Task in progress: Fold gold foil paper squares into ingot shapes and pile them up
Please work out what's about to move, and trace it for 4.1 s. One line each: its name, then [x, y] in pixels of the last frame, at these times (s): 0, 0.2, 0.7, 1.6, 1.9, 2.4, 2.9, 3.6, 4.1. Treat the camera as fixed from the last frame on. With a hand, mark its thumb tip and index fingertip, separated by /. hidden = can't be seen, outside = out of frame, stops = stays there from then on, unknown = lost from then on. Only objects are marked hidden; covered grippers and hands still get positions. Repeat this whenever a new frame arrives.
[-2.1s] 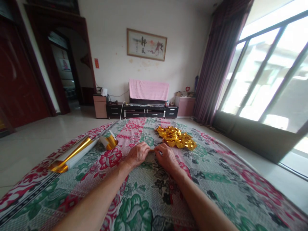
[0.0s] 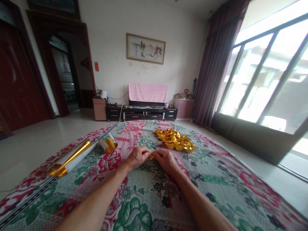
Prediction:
gold foil paper ingot: [152, 157] [152, 156] [151, 155] [152, 154] [152, 153] [152, 149] [150, 151] stops
left hand: [149, 154]/[151, 155] [149, 153]/[150, 154] [146, 153]/[150, 152] [149, 152]/[152, 150] [148, 151]/[151, 149] [149, 147]/[147, 143] [150, 148]/[150, 148] [149, 152]/[151, 152] [149, 152]/[152, 152]
right hand: [155, 154]/[151, 156] [155, 153]/[152, 155] [157, 152]/[153, 153] [157, 151]/[154, 152] [157, 151]/[154, 152] [158, 149]/[155, 148] [157, 149]/[155, 149] [156, 151]/[153, 150] [155, 153]/[153, 151]

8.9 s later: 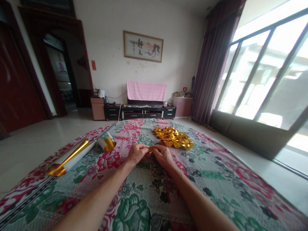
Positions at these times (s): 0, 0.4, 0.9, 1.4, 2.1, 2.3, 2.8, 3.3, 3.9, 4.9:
right hand: [155, 149]/[149, 147] [155, 149]/[148, 147] [155, 148]/[149, 148] [154, 148]/[149, 148] [154, 149]/[149, 149] [155, 148]/[149, 149] [155, 148]/[149, 150] [155, 148]/[151, 154] stops

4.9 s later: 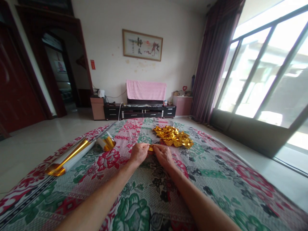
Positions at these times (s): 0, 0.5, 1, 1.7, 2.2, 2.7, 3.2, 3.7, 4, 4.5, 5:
gold foil paper ingot: [151, 148] [151, 148] [151, 149] [152, 149] [152, 148] [151, 149] [152, 147] [148, 146] [147, 147] [155, 146] [177, 143]
left hand: [148, 146]/[151, 145] [148, 146]/[151, 146] [148, 146]/[152, 146] [149, 146]/[152, 148] [149, 146]/[151, 145] [148, 146]/[151, 146] [148, 143]/[151, 145] [145, 143]/[147, 147] [146, 142]/[147, 148] [146, 143]/[146, 150] [147, 145]/[148, 151]
right hand: [155, 146]/[152, 152] [155, 146]/[154, 154] [155, 146]/[154, 154] [155, 146]/[152, 153] [155, 146]/[151, 151] [154, 146]/[153, 153] [158, 144]/[153, 143] [155, 149]/[151, 145] [155, 148]/[151, 147] [162, 147]/[159, 146] [183, 143]/[179, 142]

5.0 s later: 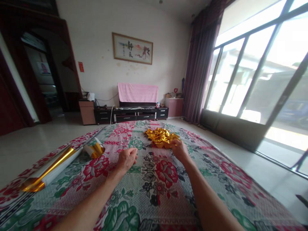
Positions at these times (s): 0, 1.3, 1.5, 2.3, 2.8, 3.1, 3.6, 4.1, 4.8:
gold foil paper square: hidden hidden hidden hidden [99, 144] [99, 142] [97, 143] [94, 137] [140, 144]
left hand: [138, 149]/[138, 155] [133, 151]/[137, 149] [128, 150]/[131, 147] [105, 147]/[105, 144] [101, 145]/[106, 140] [101, 145]/[104, 141] [100, 144]/[100, 144] [100, 139]/[100, 140] [137, 151]/[139, 153]
right hand: [173, 144]/[170, 144] [152, 151]/[148, 149] [146, 156]/[142, 158] [144, 154]/[144, 154] [144, 154]/[143, 154] [144, 153]/[143, 156] [144, 151]/[143, 155] [143, 151]/[142, 154] [147, 143]/[149, 139]

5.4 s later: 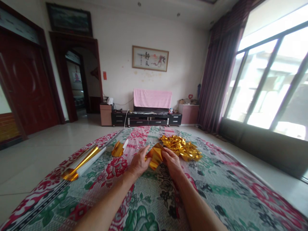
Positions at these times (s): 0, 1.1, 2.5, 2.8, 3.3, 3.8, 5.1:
left hand: [149, 157]/[151, 146] [149, 152]/[148, 146] [152, 151]/[152, 150] [152, 151]/[152, 150] [151, 150]/[151, 150] [150, 150]/[151, 149] [148, 149]/[150, 149]
right hand: [163, 151]/[161, 149] [155, 159]/[153, 160] [157, 154]/[158, 147] [160, 152]/[156, 151] [160, 152]/[158, 151] stops

